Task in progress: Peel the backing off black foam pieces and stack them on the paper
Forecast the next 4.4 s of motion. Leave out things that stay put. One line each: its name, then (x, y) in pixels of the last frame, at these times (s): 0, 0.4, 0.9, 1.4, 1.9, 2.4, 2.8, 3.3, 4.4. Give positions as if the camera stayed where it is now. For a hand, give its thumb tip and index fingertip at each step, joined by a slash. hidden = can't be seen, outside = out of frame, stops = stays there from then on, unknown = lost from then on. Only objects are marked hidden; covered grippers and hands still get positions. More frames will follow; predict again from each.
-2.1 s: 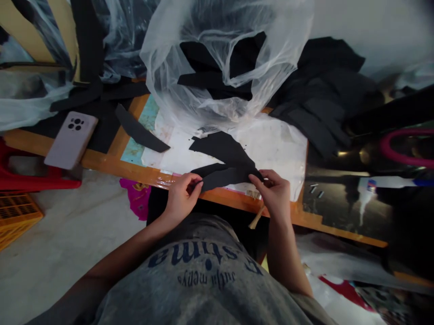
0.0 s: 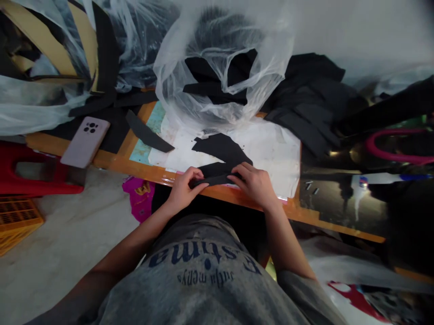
curved black foam strip: (217, 176) (218, 179) (284, 145) (283, 152) stops
curved black foam strip: (148, 136) (148, 136) (144, 132) (190, 171) (183, 166) (134, 123) (137, 126) stops
curved black foam strip: hidden hidden hidden hidden (211, 180) (220, 167) (233, 188) (225, 195) (189, 188)
bunch of tan backing paper: (270, 216) (272, 216) (295, 217) (236, 218) (234, 216) (248, 222) (253, 225) (254, 233) (236, 215)
flat black fabric piece: (216, 169) (218, 178) (285, 145) hidden hidden hidden hidden hidden hidden
left hand: (208, 183)/(203, 177) (194, 173)/(190, 170) (168, 152)/(173, 140) (213, 188)/(221, 181) (197, 178)/(197, 166) (178, 148)/(174, 129) (226, 185)/(234, 187) (225, 194)/(235, 188) (169, 144)/(157, 144)
right hand: (228, 176)/(229, 173) (245, 182)/(247, 186) (303, 163)/(307, 159) (218, 177)/(213, 184) (221, 177)/(224, 186) (241, 182)/(241, 189) (237, 193)/(238, 188) (233, 203)/(234, 209) (216, 219)/(221, 202)

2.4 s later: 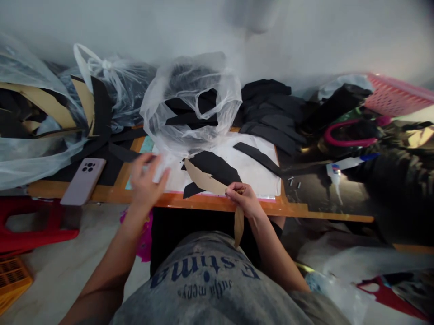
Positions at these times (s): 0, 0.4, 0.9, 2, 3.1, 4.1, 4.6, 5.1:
curved black foam strip: (205, 180) (219, 195) (212, 202) (180, 203) (214, 216) (213, 218) (212, 217) (200, 200)
bunch of tan backing paper: (239, 224) (241, 224) (242, 231) (225, 219) (228, 229) (227, 230) (227, 228) (228, 223)
left hand: (167, 169)/(161, 155) (212, 193)/(219, 193) (211, 201)/(219, 194) (158, 167)/(148, 169) (213, 210)/(224, 208) (214, 211)/(216, 205) (215, 206)/(212, 206) (180, 195)/(177, 196)
right hand: (225, 189)/(229, 196) (222, 198)/(224, 194) (219, 208)/(222, 213) (207, 225)/(210, 210) (219, 197)/(221, 204) (216, 199)/(220, 208) (215, 201)/(219, 208) (230, 188)/(227, 191)

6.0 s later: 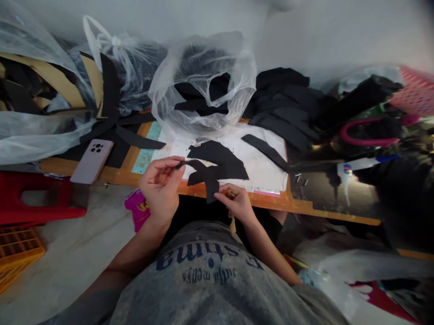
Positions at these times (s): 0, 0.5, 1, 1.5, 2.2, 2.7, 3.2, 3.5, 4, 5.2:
curved black foam strip: (139, 141) (139, 141) (139, 141) (139, 141) (139, 141) (136, 139) (146, 152) (156, 163) (198, 193) (221, 184)
curved black foam strip: (207, 175) (219, 174) (217, 174) (217, 174) (220, 173) (271, 153) stops
bunch of tan backing paper: (233, 219) (262, 201) (259, 196) (248, 171) (250, 177) (288, 198) (244, 213) (234, 216) (240, 214) (252, 219)
flat black fabric piece: (213, 173) (213, 173) (213, 173) (213, 173) (220, 173) (271, 153) hidden hidden hidden hidden
left hand: (185, 166)/(178, 165) (192, 181)/(191, 181) (194, 179)/(191, 181) (195, 180)/(192, 182) (207, 192)/(205, 173) (150, 153)/(158, 142) (157, 149)/(159, 144) (165, 154)/(162, 156) (207, 179)/(205, 178) (190, 182)/(193, 182)
right hand: (216, 194)/(220, 193) (242, 170)/(241, 158) (238, 169)/(238, 159) (238, 169)/(239, 159) (240, 176)/(244, 174) (293, 166)/(298, 162) (226, 176)/(226, 180) (208, 183)/(208, 184) (217, 191)/(222, 193) (267, 176)/(266, 188)

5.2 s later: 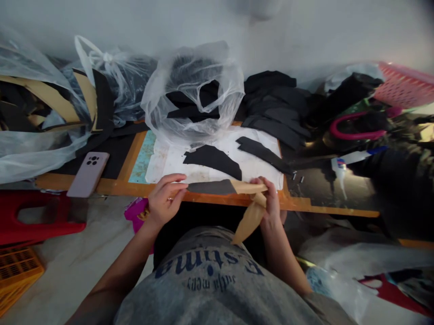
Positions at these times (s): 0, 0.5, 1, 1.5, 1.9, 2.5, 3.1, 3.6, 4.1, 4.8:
curved black foam strip: (216, 187) (208, 171) (223, 159) (219, 166) (217, 176) (213, 167) (212, 168) (210, 168) (245, 154) (266, 156)
curved black foam strip: (129, 131) (129, 131) (129, 131) (129, 131) (129, 131) (129, 131) (129, 131) (129, 131) (131, 125) (168, 175)
bunch of tan backing paper: (250, 219) (270, 204) (254, 203) (254, 205) (253, 202) (242, 198) (244, 201) (238, 205) (274, 200) (227, 216)
flat black fabric piece: (213, 160) (213, 160) (220, 149) (217, 163) (212, 166) (212, 166) (212, 168) (210, 168) (245, 154) hidden
left hand: (186, 187)/(189, 187) (177, 163)/(174, 163) (198, 153)/(200, 143) (196, 169)/(196, 158) (190, 176)/(187, 180) (189, 168)/(187, 171) (192, 167)/(180, 169) (216, 183)/(219, 168) (138, 130)/(134, 126) (169, 187)/(172, 178)
right hand: (262, 176)/(262, 188) (263, 180)/(263, 185) (240, 169)/(243, 170) (243, 170)/(244, 173) (240, 175)/(245, 182) (234, 168)/(239, 174) (233, 170)/(240, 172) (232, 172)/(237, 166) (263, 164)/(266, 159) (214, 181)/(212, 182)

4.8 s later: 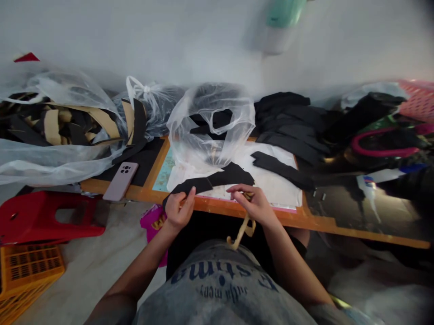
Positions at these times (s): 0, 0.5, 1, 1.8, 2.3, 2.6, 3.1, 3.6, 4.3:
curved black foam strip: (188, 186) (216, 200) (225, 197) (225, 207) (253, 215) (257, 211) (237, 198) (233, 198) (233, 198)
bunch of tan backing paper: (244, 229) (249, 240) (264, 245) (266, 230) (284, 246) (278, 250) (271, 231) (270, 235) (269, 234)
flat black fabric piece: (224, 179) (224, 179) (224, 179) (220, 179) (237, 200) (229, 195) stops
left hand: (188, 197)/(192, 190) (213, 210)/(220, 196) (203, 195)/(204, 193) (232, 193)/(234, 174) (221, 204)/(229, 196) (231, 228)/(232, 202) (212, 202)/(211, 197) (209, 198)/(210, 196) (209, 196)/(210, 195)
right hand: (231, 194)/(229, 195) (232, 206)/(234, 209) (261, 191)/(260, 199) (246, 201)/(251, 207) (285, 215)/(285, 219) (289, 213)/(289, 221) (264, 201)/(268, 209) (259, 202)/(263, 209) (258, 200)/(262, 206)

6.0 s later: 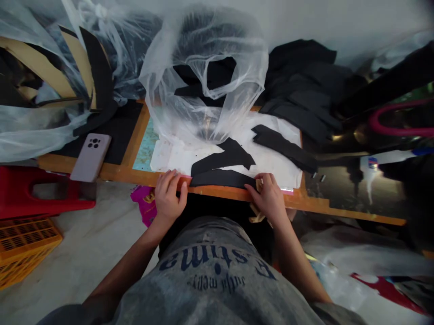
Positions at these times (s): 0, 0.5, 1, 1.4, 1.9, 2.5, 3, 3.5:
curved black foam strip: (222, 178) (286, 154) (286, 157) stops
bunch of tan-backed black foam strips: (92, 67) (84, 62) (141, 130) (144, 138) (148, 143) stops
curved black foam strip: hidden hidden hidden hidden (158, 168) (175, 175) (157, 186) (170, 180)
bunch of tan backing paper: (257, 211) (308, 197) (288, 208) (253, 213) (252, 198) (247, 199) (238, 193) (260, 197)
flat black fabric piece: (222, 178) (287, 154) hidden hidden hidden hidden hidden hidden
flat black fabric piece: (219, 160) (219, 160) (219, 160) (219, 160) (215, 163) (216, 168) (209, 177) (217, 184)
left hand: (183, 185)/(181, 172) (107, 96)/(85, 80) (154, 133)/(139, 122) (154, 156)/(167, 151) (175, 167)/(173, 169) (207, 171)/(210, 159) (180, 177)/(190, 172) (186, 180)/(195, 166)
right hand: (247, 184)/(253, 180) (313, 160)/(319, 160) (280, 172)/(279, 171) (238, 178)/(237, 176) (227, 170)/(233, 151) (228, 169)/(232, 158) (220, 165)/(228, 157) (236, 169)/(234, 164)

